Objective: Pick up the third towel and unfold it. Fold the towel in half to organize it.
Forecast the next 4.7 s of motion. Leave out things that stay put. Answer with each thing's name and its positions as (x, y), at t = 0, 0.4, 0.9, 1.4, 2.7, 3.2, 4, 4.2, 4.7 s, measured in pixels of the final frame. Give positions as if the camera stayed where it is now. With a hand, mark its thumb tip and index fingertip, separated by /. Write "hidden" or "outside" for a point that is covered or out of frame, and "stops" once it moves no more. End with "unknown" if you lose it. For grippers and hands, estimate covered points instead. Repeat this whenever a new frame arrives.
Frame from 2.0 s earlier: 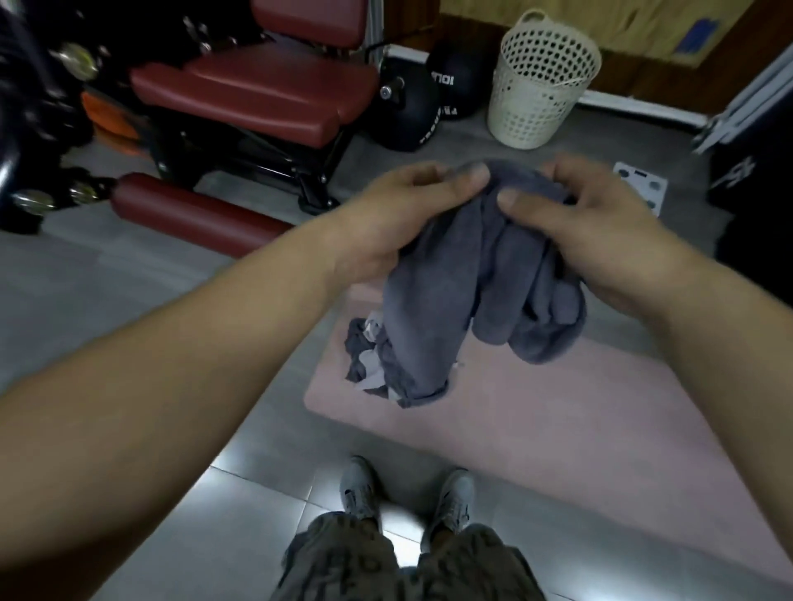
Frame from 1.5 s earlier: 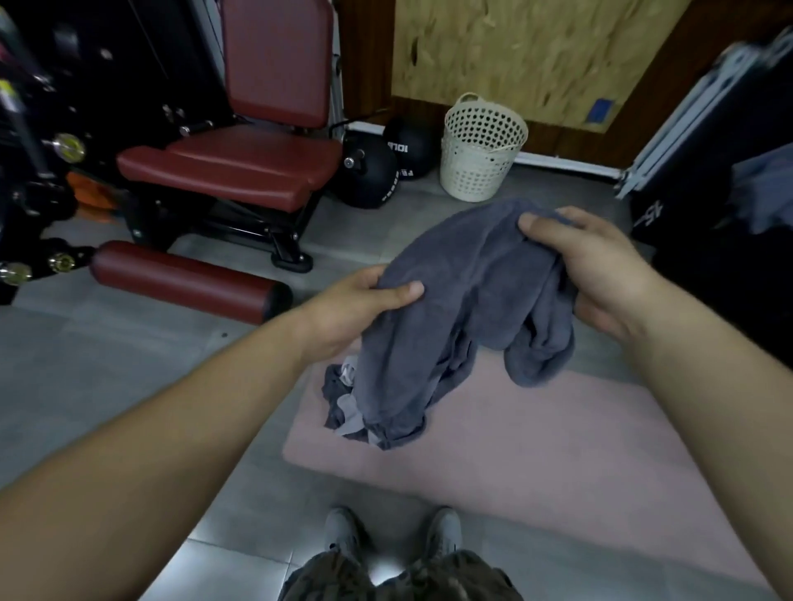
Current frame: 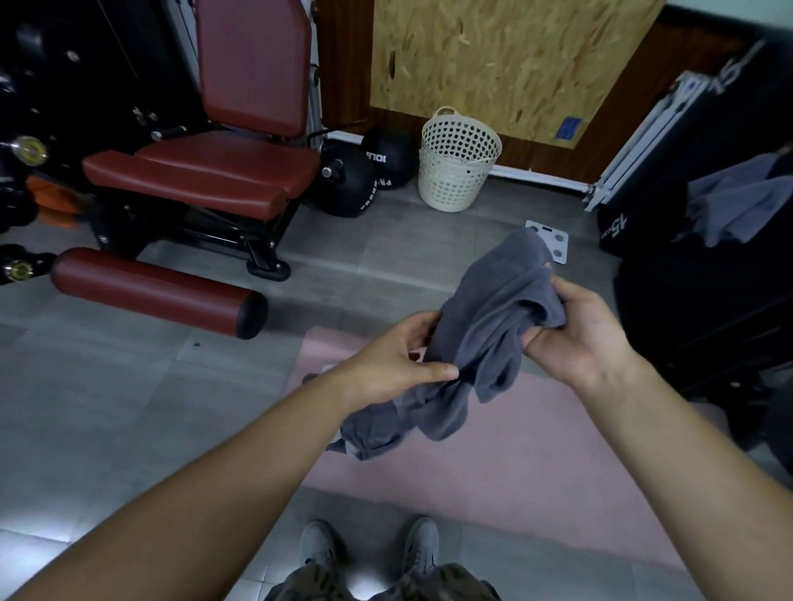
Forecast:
dark gray towel: (486, 332) (486, 344) (448, 374) (431, 372) (440, 342) (464, 375) (495, 378) (497, 390) (521, 406)
left hand: (459, 374)/(453, 323) (448, 313)/(462, 328) (480, 294)/(486, 320) (416, 358)/(421, 347) (341, 232)/(353, 242) (488, 321)/(491, 321) (507, 332)/(513, 310) (488, 307)/(487, 310) (517, 366)/(519, 321)
right hand: (534, 272)/(504, 273) (565, 282)/(565, 297) (485, 309)/(483, 316) (540, 273)/(540, 292) (517, 330)/(548, 356) (494, 311)/(492, 322) (523, 297)/(513, 335) (535, 332)/(534, 352) (524, 348)/(536, 369)

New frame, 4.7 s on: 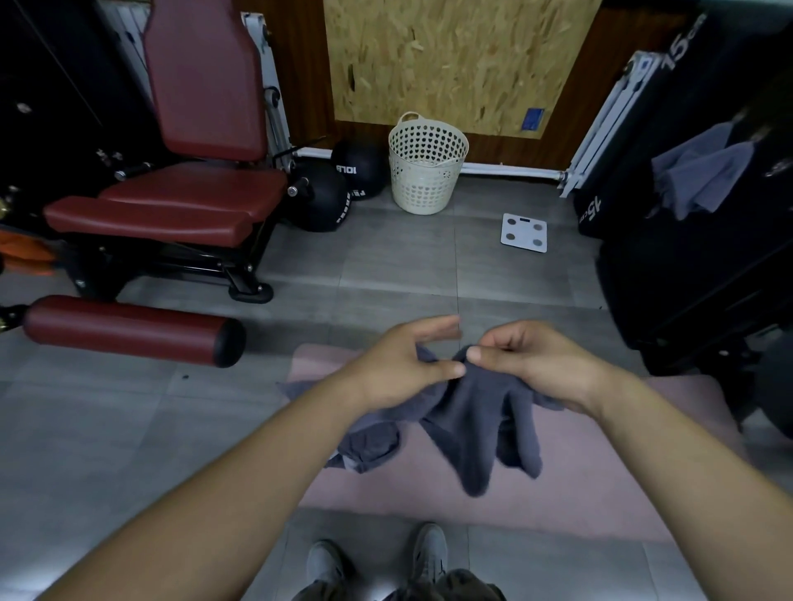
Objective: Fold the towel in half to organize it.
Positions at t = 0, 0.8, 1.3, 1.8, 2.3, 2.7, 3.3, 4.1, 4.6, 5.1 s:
dark gray towel: (468, 409) (440, 372) (444, 406) (435, 401) (435, 389) (452, 425) (419, 358) (413, 340) (413, 352) (401, 358)
left hand: (462, 369)/(464, 324) (388, 301)/(387, 314) (427, 336)/(432, 333) (435, 338)/(441, 337) (428, 334)/(442, 327) (450, 338)/(457, 327) (387, 258)/(399, 255) (260, 279)/(274, 278) (258, 276)/(271, 277) (236, 290)/(247, 287)
right hand: (462, 352)/(480, 371) (515, 345)/(530, 363) (477, 359)/(462, 333) (475, 343)/(472, 350) (454, 329)/(442, 325) (448, 320)/(461, 325) (451, 369)/(461, 375) (562, 350)/(567, 353) (564, 355)/(574, 367) (555, 353)/(572, 368)

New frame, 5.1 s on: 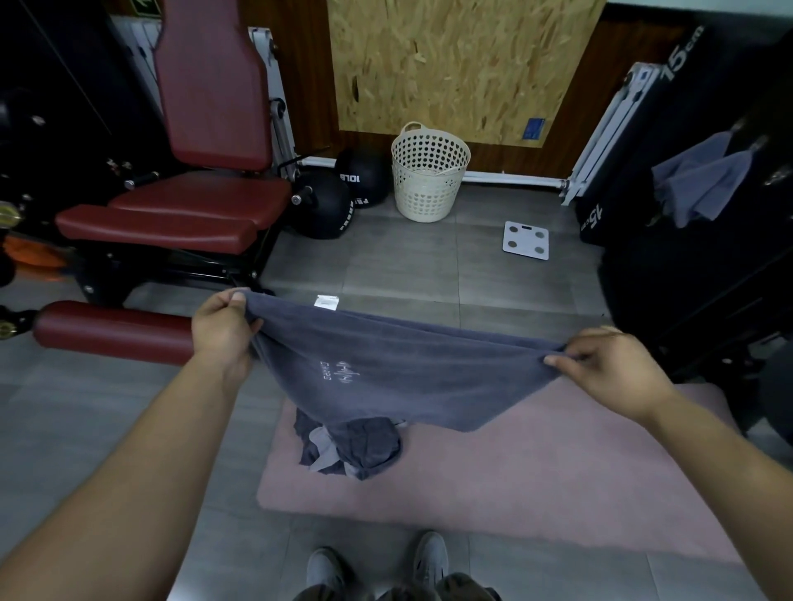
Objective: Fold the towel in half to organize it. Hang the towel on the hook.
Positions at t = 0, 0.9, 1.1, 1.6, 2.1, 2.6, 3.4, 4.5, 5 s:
dark gray towel: (399, 363) (425, 370) (428, 396) (428, 413) (407, 363) (386, 347) (450, 344) (440, 390) (402, 377)
left hand: (239, 296)/(250, 293) (287, 327)/(287, 327) (378, 342)/(375, 340) (423, 357)/(424, 348) (394, 313)/(400, 305) (346, 263)/(356, 256) (382, 341)/(382, 275) (389, 390)/(379, 340) (342, 298)/(365, 315)
right hand: (550, 359)/(566, 374) (571, 313)/(583, 329) (493, 332)/(504, 344) (437, 348)/(427, 354) (467, 344)/(462, 317) (465, 355)/(475, 363) (523, 271)/(521, 264) (492, 357)/(476, 349) (470, 350)/(456, 352)

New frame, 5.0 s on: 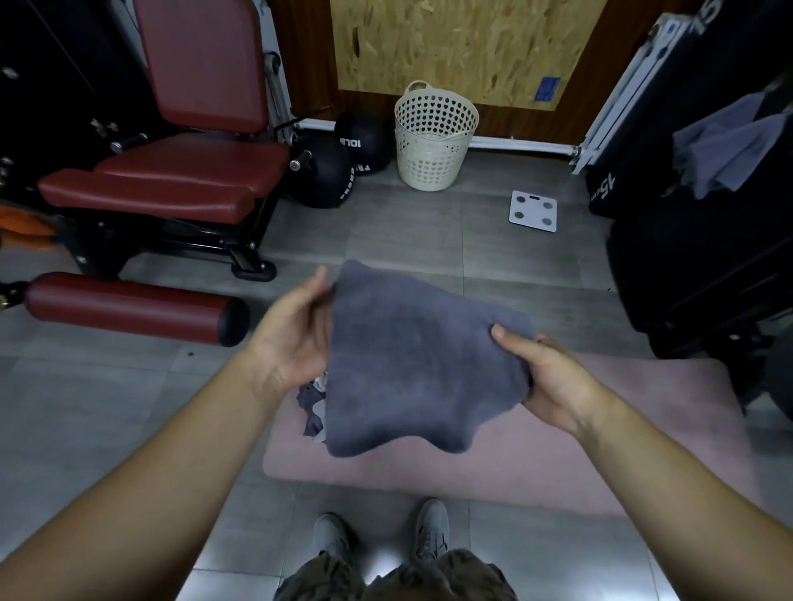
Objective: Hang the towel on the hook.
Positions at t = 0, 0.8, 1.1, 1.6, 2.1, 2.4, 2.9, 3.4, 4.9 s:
dark gray towel: (415, 359) (434, 386) (436, 385) (457, 347) (516, 344) (573, 334) (639, 306) (671, 206) (747, 167)
left hand: (352, 275)/(376, 292) (377, 314)/(344, 299) (378, 375)/(393, 347) (401, 299)/(399, 269) (492, 299)/(484, 261) (531, 308)/(536, 277) (592, 258)/(597, 251) (639, 168)/(639, 162) (786, 145)/(782, 142)
right hand: (488, 331)/(472, 332) (495, 326)/(498, 323) (491, 399)/(484, 369) (536, 327)/(530, 311) (607, 326)/(608, 316) (650, 357)/(659, 341) (738, 320)/(746, 317) (762, 172)/(763, 164) (792, 143)/outside

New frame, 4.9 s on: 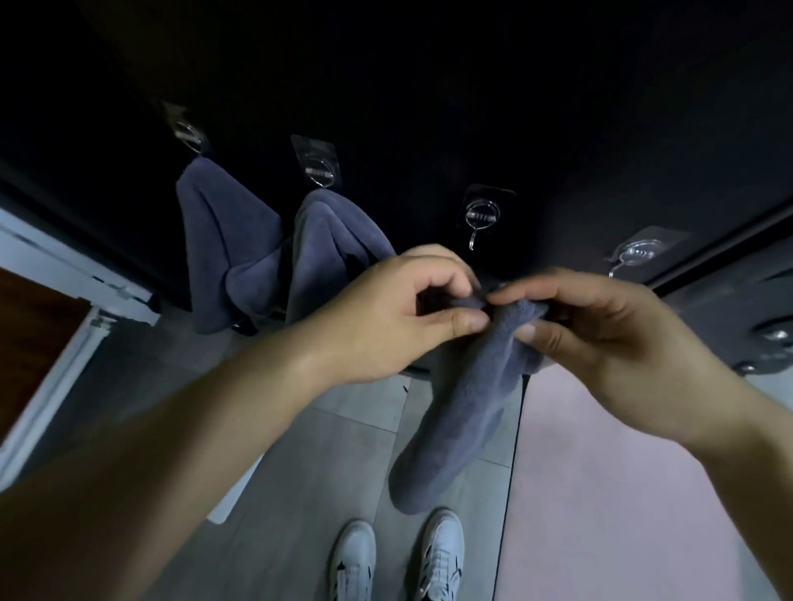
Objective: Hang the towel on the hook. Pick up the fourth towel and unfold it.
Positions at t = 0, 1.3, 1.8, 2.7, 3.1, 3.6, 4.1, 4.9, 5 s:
dark gray towel: (468, 390) (454, 310) (458, 324) (454, 339) (424, 308) stops
left hand: (486, 317)/(467, 317) (422, 258)/(445, 232) (453, 290)/(454, 236) (449, 289)/(444, 253) (539, 403)/(540, 368) outside unknown
right hand: (519, 330)/(490, 302) (504, 284)/(488, 249) (488, 298)/(488, 237) (477, 340)/(484, 292) (545, 504)/(559, 464) outside outside unknown

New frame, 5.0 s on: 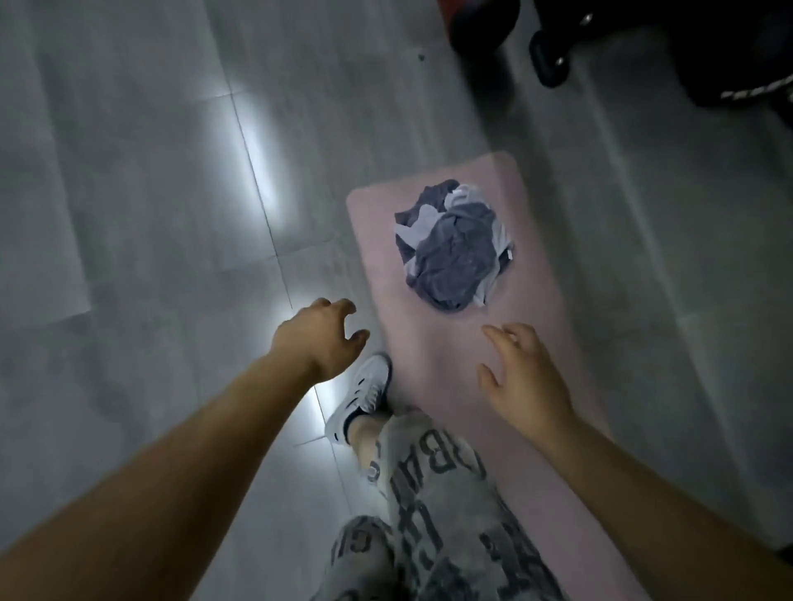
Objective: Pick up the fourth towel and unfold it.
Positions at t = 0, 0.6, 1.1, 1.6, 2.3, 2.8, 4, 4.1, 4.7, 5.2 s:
dark gray towel: (454, 258) (454, 258) (459, 249) (458, 249) (619, 156) outside (704, 89) (701, 123) (782, 201) (777, 214)
left hand: (366, 328)/(352, 304) (410, 261)/(412, 245) (445, 241)/(451, 230) (462, 223)/(458, 223) (675, 49)/(653, 108) (726, 76)/(792, 72) unknown
right hand: (481, 372)/(488, 334) (445, 289)/(463, 271) (443, 274)/(450, 273) (485, 252)/(478, 257) outside/(758, 68) outside outside/(737, 284) outside/(750, 346) outside outside

